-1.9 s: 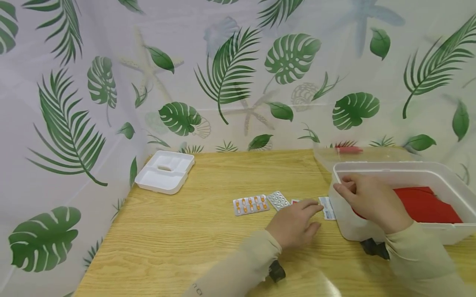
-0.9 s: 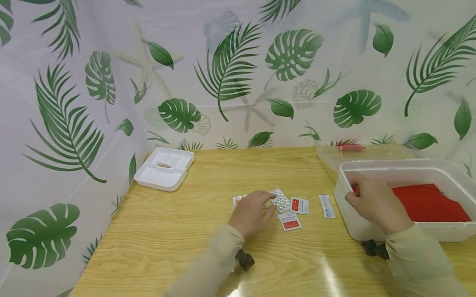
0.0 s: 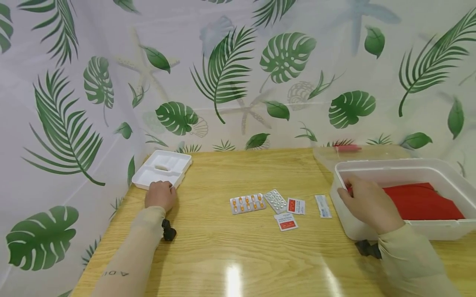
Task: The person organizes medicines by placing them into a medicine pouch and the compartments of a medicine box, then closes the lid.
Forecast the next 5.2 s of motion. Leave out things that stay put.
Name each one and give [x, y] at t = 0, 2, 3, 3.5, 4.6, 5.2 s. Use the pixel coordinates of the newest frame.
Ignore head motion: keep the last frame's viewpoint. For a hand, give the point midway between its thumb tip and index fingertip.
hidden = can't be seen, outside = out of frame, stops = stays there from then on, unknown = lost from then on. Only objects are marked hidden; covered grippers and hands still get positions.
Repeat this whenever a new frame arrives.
white compartment tray: [162, 170] [165, 173] [228, 168] [292, 177] [357, 178] [360, 184]
white medicine box with clear lid: [405, 198] hidden [390, 199] [389, 199] [376, 202] [375, 201]
left hand: [185, 184] [170, 186] [212, 177] [261, 180] [316, 184] [327, 187]

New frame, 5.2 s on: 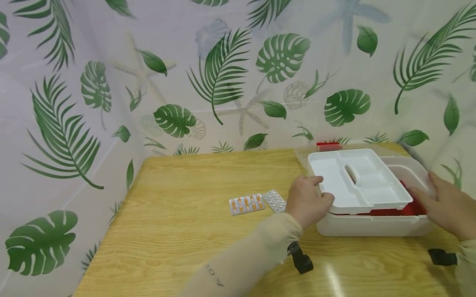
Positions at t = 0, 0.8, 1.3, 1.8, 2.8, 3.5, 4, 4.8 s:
left hand: [325, 184] [327, 187] [324, 190] [327, 192] [329, 196] [307, 195] [302, 201] [305, 200]

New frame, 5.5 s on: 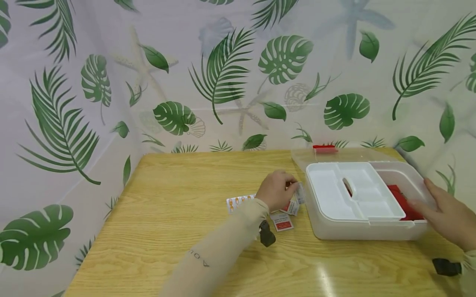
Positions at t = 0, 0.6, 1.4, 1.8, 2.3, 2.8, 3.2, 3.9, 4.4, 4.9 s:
white and blue bandage packet: [300, 192] [311, 173] [343, 180] [353, 183] [367, 187] [368, 192] [375, 194] stops
left hand: [301, 182] [304, 168] [330, 178] [345, 179] [353, 179] [358, 181] [364, 186] [358, 193] stops

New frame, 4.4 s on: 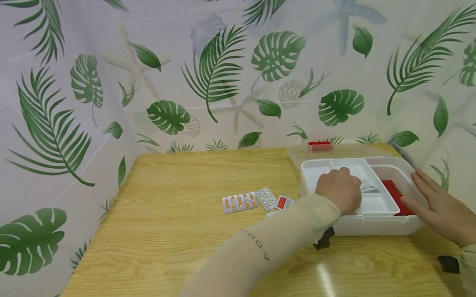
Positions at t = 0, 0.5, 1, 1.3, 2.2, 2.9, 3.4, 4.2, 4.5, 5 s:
silver pill blister pack: [266, 199] [266, 199] [266, 199] [266, 199] [266, 197] [264, 192] [262, 181] [270, 171] [287, 163] [319, 151]
left hand: [352, 189] [352, 190] [334, 165] [295, 159] [267, 197] [266, 186] [262, 173] [271, 160] [285, 154] [313, 147]

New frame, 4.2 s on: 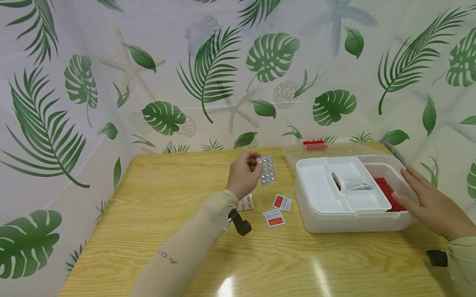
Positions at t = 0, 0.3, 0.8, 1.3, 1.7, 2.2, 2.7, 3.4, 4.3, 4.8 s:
silver pill blister pack: [266, 170] [282, 162] [313, 150] [337, 155] [337, 165] [341, 170] [346, 169] stops
left hand: [266, 159] [280, 154] [307, 146] [329, 148] [333, 153] [330, 164] [337, 172] [294, 159] [275, 216] [274, 215]

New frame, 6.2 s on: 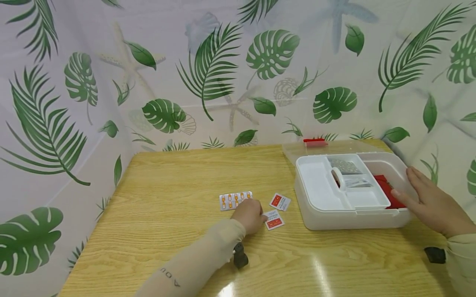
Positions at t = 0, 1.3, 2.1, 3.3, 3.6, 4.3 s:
red and white wipe packet: [273, 219] [328, 185] [364, 191] [366, 197] stops
left hand: [269, 211] [320, 175] [357, 178] [357, 184] [351, 171] [275, 181]

